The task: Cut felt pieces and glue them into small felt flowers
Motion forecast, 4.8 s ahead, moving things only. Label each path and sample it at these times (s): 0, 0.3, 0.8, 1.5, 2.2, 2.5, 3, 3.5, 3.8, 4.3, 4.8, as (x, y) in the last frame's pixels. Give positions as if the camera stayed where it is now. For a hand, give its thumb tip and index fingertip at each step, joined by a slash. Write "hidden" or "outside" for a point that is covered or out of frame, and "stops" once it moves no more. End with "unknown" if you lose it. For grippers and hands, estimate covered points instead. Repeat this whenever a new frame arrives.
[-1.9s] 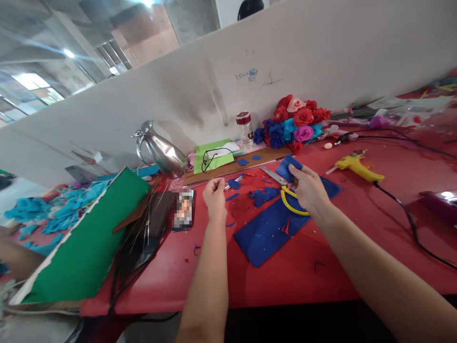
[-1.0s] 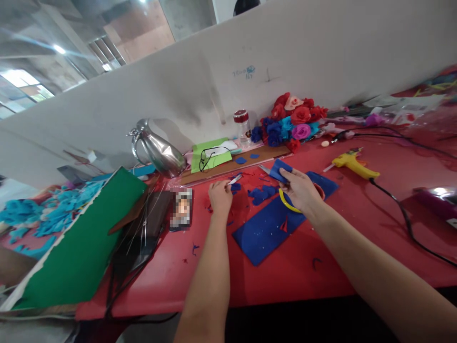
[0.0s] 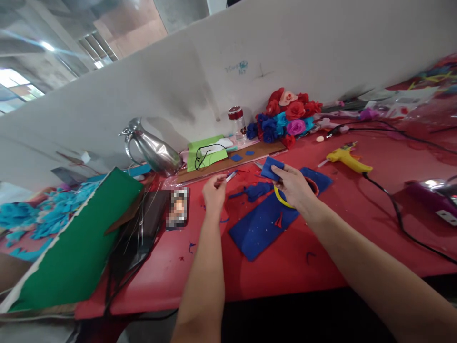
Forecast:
white marker pen: (227, 179) (227, 179) (227, 179) (227, 179) (227, 179) (223, 182) (211, 181) (207, 185) stops
left hand: (225, 181)/(227, 177) (233, 205)/(232, 201) (219, 192)/(219, 191) (199, 193)/(201, 191) (205, 193)/(210, 193) (216, 187)/(215, 187) (205, 190)/(206, 189) (247, 182)/(248, 178) (238, 180)/(239, 180) (234, 179)/(238, 176) (230, 175)/(232, 173)

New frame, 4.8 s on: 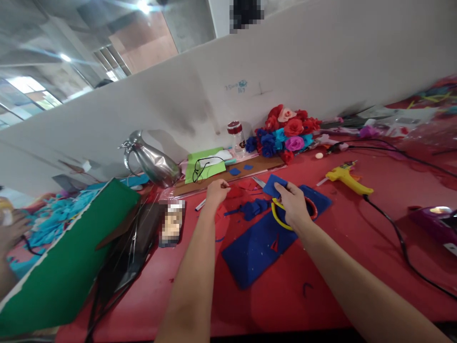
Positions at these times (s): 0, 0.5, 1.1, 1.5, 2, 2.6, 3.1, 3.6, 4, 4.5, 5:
small folded blue felt piece: (274, 187) (272, 187) (271, 188) (255, 201) (261, 194) (209, 201) (229, 212) (236, 208) (239, 207) (240, 208) (251, 210)
left hand: (228, 189)/(230, 188) (233, 185)/(235, 185) (241, 184)/(239, 183) (241, 202)/(239, 202) (230, 189)/(228, 181) (212, 198)/(209, 197) (231, 209)/(230, 207) (240, 206)/(239, 206) (244, 204)/(243, 205) (249, 212)/(243, 205) (249, 213)/(243, 210)
right hand: (272, 183)/(276, 188) (270, 183)/(273, 187) (269, 184)/(271, 188) (252, 197)/(252, 197) (259, 190)/(262, 191) (256, 193)/(257, 200) (240, 213)/(240, 208) (242, 211)/(246, 216) (244, 205)/(248, 208) (245, 203)/(250, 206) (250, 200)/(251, 201)

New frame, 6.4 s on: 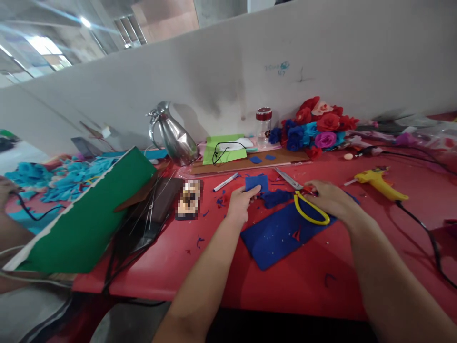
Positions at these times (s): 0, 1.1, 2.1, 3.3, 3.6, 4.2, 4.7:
scissors with yellow and red handles: (303, 191) (306, 181) (298, 179) (300, 183) (304, 183) (302, 184) (300, 184)
small folded blue felt piece: (256, 184) (251, 183) (240, 178) (257, 146) (257, 147) (266, 148) (266, 148)
left hand: (263, 187)/(257, 190) (257, 185)/(250, 188) (245, 179)/(239, 181) (259, 149)/(258, 147) (260, 149)/(259, 145) (274, 148)/(267, 149) (274, 148)/(266, 149)
right hand: (304, 193)/(303, 187) (304, 187)/(308, 175) (293, 180)/(286, 183) (293, 191)/(278, 182) (297, 191)/(278, 180) (293, 187)/(282, 186) (291, 185)/(281, 186)

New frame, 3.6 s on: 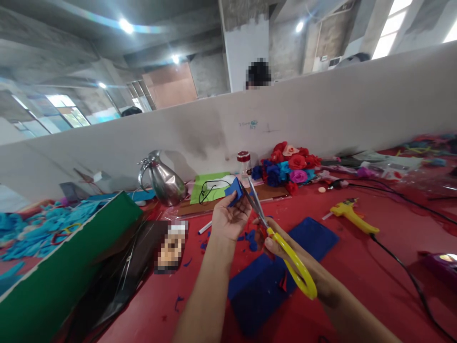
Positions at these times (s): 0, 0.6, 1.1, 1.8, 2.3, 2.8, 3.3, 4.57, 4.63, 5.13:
scissors with yellow and red handles: (270, 232) (271, 231) (271, 230) (270, 231) (270, 232) (264, 238) (254, 246) (266, 249) stops
small folded blue felt piece: (235, 191) (241, 194) (241, 195) (239, 194) (239, 195) (229, 202) (220, 217) (226, 223) (229, 223) (232, 225)
left hand: (238, 194)/(236, 191) (248, 194)/(242, 195) (247, 194)/(241, 195) (247, 193)/(240, 195) (247, 194)/(240, 195) (237, 202)/(231, 202) (225, 216)/(222, 216) (234, 217)/(231, 219) (236, 218)/(233, 219) (239, 219)/(235, 220)
right hand: (265, 240)/(254, 224) (264, 234)/(259, 230) (263, 231)/(259, 229) (261, 233)/(261, 234) (258, 233)/(258, 233) (251, 240)/(252, 240) (241, 248)/(250, 253) (256, 256)/(260, 256) (258, 254)/(259, 252) unknown

